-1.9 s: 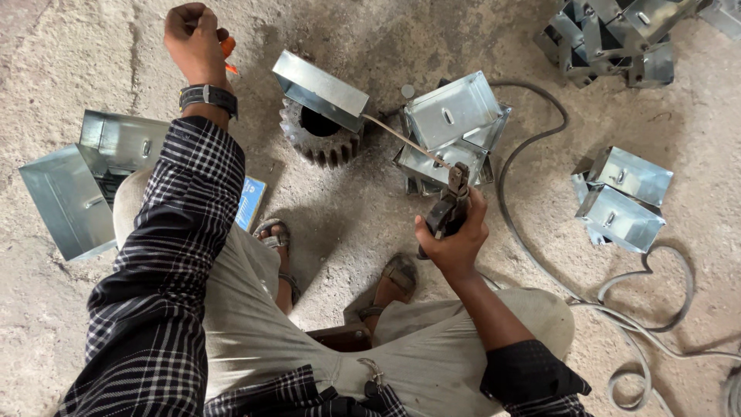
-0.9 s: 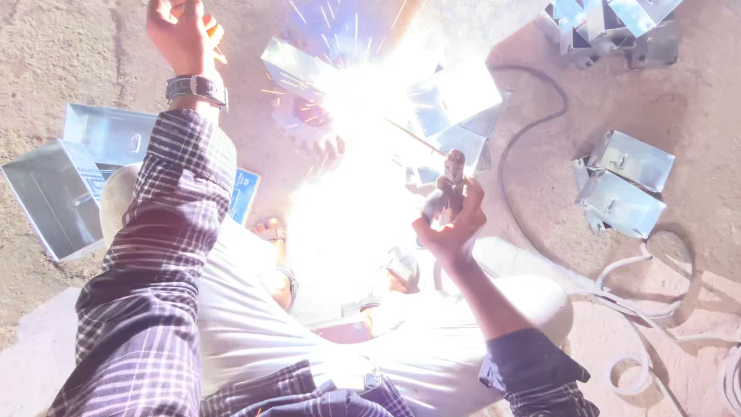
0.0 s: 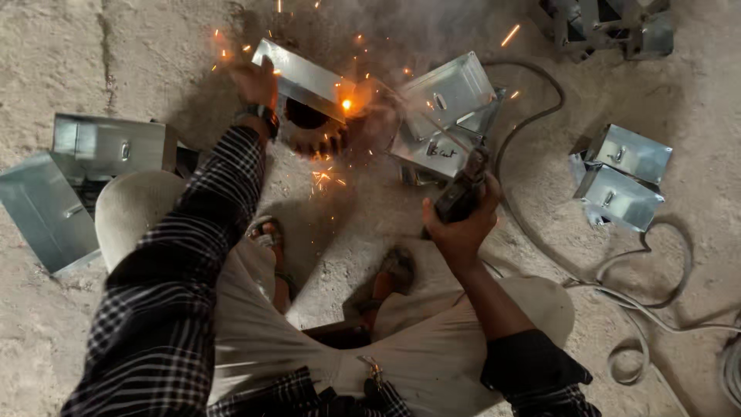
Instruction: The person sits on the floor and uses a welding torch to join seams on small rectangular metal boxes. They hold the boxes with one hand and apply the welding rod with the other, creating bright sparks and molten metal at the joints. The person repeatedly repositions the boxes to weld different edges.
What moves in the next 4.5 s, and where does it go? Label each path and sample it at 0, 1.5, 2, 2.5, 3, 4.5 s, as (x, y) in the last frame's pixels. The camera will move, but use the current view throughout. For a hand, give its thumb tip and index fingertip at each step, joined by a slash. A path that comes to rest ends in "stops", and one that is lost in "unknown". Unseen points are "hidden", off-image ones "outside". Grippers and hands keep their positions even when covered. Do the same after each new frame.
black welding electrode holder with rod: (461, 191) (443, 199) (444, 199) (452, 200) (456, 197) (441, 192)
rectangular galvanized metal box: (301, 79) (302, 83) (302, 83) (302, 83) (299, 98) (300, 81)
small orange-handled tool: hidden hidden hidden (195, 16) (241, 44) (232, 61)
right hand: (428, 199)/(483, 172) (411, 208)/(458, 179) (415, 209)/(458, 182) (418, 211)/(467, 183) (423, 203)/(476, 176) (411, 200)/(459, 172)

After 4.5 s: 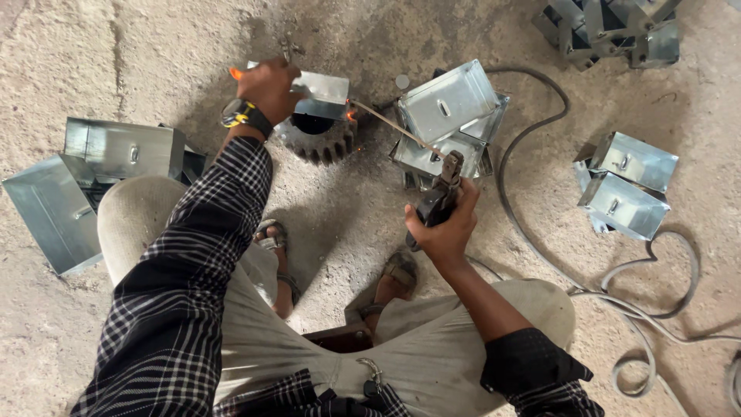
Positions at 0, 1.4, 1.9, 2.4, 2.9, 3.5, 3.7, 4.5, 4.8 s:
black welding electrode holder with rod: (439, 197) (453, 192) (456, 196) (443, 198) (438, 192) (437, 191) (436, 190) (497, 184) (549, 186)
rectangular galvanized metal box: (301, 91) (302, 89) (293, 78) (306, 103) (307, 99) (307, 99) (307, 99) (307, 101) (306, 94)
small orange-handled tool: (236, 74) hidden (276, 111) (255, 59) (222, 37) (210, 29) (207, 29) (232, 62) (253, 64)
left hand: (299, 90)/(294, 71) (254, 56)/(236, 68) (292, 63)/(283, 58) (316, 84)/(317, 82) (281, 32)/(283, 28) (271, 18)/(270, 9) (269, 14)/(267, 12) (304, 96)/(295, 61) (305, 110)/(308, 84)
right hand: (409, 205)/(456, 177) (420, 200)/(470, 173) (420, 202)/(470, 177) (411, 205)/(461, 178) (408, 201)/(453, 174) (412, 202)/(452, 180) (408, 200)/(452, 173) (464, 181)/(523, 168) (521, 175)/(580, 173)

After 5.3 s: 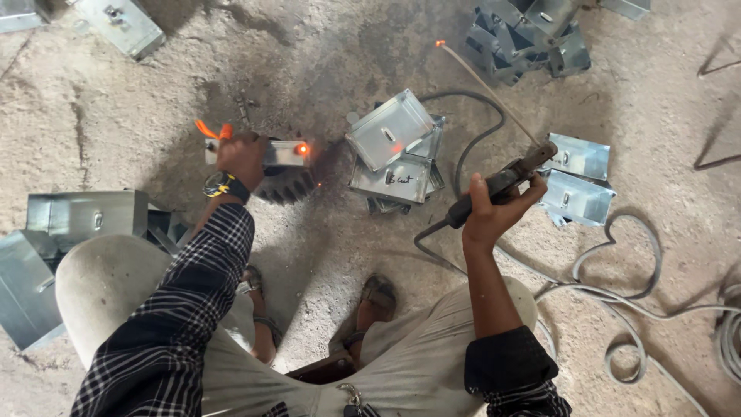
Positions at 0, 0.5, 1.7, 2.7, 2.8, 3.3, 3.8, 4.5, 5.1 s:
black welding electrode holder with rod: (500, 185) (495, 191) (493, 177) (424, 176) (424, 177) (419, 181) (408, 185) (384, 184) (379, 186)
rectangular galvanized metal box: (258, 154) (251, 172) (300, 25) (349, 15) stops
rectangular galvanized metal box: (87, 217) (87, 217) (87, 217) (111, 194) (118, 158) (223, 113) (240, 134) (247, 123) (247, 123)
small orange-handled tool: (214, 131) (216, 150) (254, 24) (90, 230) (94, 218) (232, 156) (252, 159) (227, 179) (190, 173)
left hand: (257, 157)/(263, 145) (262, 172)/(263, 156) (299, 60)/(305, 20) (129, 187)/(133, 200) (114, 159)/(122, 170) (259, 132)/(256, 142) (292, 156)/(287, 154) (232, 163)/(228, 164) (191, 156)/(189, 157)
right hand: (479, 177)/(524, 169) (478, 180)/(523, 174) (479, 165)/(519, 156) (398, 180)/(437, 159) (401, 180)/(440, 160) (393, 179)/(436, 160) (379, 190)/(420, 167) (360, 197)/(393, 165) (357, 199)/(387, 167)

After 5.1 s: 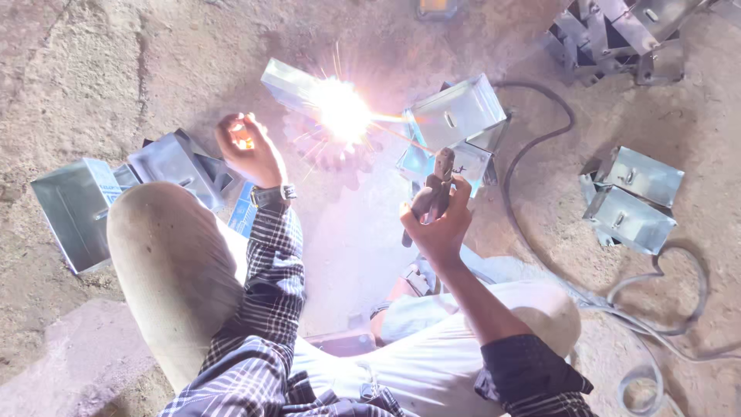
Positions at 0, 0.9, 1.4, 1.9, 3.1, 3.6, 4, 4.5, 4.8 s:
black welding electrode holder with rod: (432, 195) (435, 196) (434, 196) (445, 197) (437, 202) (435, 199) (433, 199) (448, 198) (447, 198)
rectangular galvanized metal box: (306, 93) (306, 93) (306, 93) (307, 93) (328, 100) (321, 87) (321, 87) (327, 100) (316, 102)
small orange-handled tool: (240, 134) (242, 137) (246, 138) hidden (254, 39) (232, 25) (209, 10) (270, 57) (269, 63)
left hand: (244, 117)/(242, 117) (245, 119)/(242, 121) (250, 112)/(248, 116) (291, 84)/(294, 98) (311, 45)/(315, 47) unknown
right hand: (405, 202)/(446, 178) (409, 205)/(445, 182) (407, 206)/(447, 180) (414, 199)/(464, 182) (404, 208)/(450, 189) (403, 208)/(441, 187) (402, 205)/(444, 185) (414, 202)/(462, 184) (413, 203)/(461, 185)

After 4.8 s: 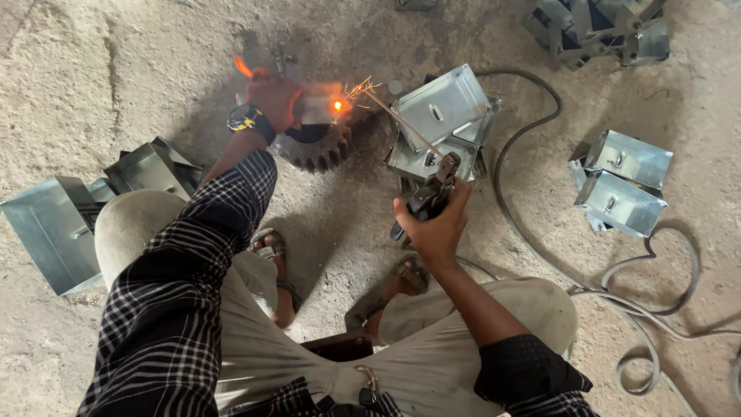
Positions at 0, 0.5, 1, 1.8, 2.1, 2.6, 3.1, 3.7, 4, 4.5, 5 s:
black welding electrode holder with rod: (431, 195) (423, 199) (421, 197) (409, 197) (410, 198) (409, 200) (414, 200) (424, 195) (419, 196) (414, 194) (413, 193)
rectangular galvanized metal box: (295, 104) (295, 117) (292, 97) (289, 89) (289, 89) (289, 89) (288, 91) (287, 93) (294, 107) (296, 105) (294, 95)
small orange-handled tool: (244, 67) (243, 99) (249, 84) (220, 24) hidden hidden hidden (274, 111) (247, 71) (242, 61) (187, 28)
left hand: (295, 120)/(299, 103) (294, 112)/(286, 101) (293, 103)/(294, 99) (223, 7)/(227, 5) (226, 6)/(225, 7) (225, 7)/(225, 2) (231, 31)/(218, 23) (282, 76)/(277, 76) (303, 90)/(302, 88) (293, 72)/(298, 78) (248, 19)/(250, 3)
right hand: (397, 202)/(444, 181) (389, 208)/(434, 185) (388, 206)/(433, 181) (381, 209)/(420, 181) (380, 210)/(422, 181) (381, 213)/(417, 185) (384, 208)/(425, 180) (391, 202)/(436, 182) (387, 203)/(431, 184) (381, 201)/(423, 178) (384, 200)/(425, 177)

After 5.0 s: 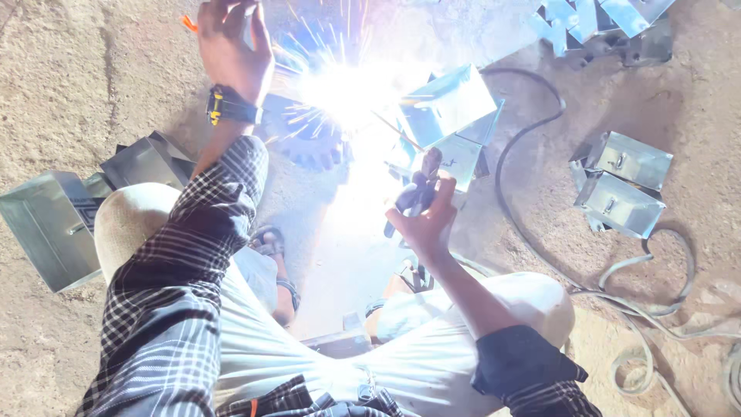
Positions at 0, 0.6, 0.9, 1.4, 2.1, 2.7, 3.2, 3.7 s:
black welding electrode holder with rod: (417, 192) (413, 191) (440, 185) (468, 181) (554, 200) (512, 174) (478, 168) (469, 168)
rectangular galvanized metal box: (296, 93) (296, 93) (296, 93) (289, 102) outside (457, 4) stops
small orange-handled tool: (190, 24) (186, 23) (203, 36) (238, 67) outside (85, 173) hidden hidden
left hand: (251, 15)/outside (248, 12)/outside (278, 41)/(269, 16) (289, 103)/(294, 81) outside (149, 138)/(117, 136) (162, 173)/(127, 179) (117, 184)/(74, 187)
right hand: (387, 199)/(428, 176) (385, 198)/(424, 174) (408, 185)/(461, 162) (437, 175)/(491, 163) (539, 182)/(584, 190) (491, 161)/(534, 152) (456, 159)/(501, 142) (443, 164)/(486, 142)

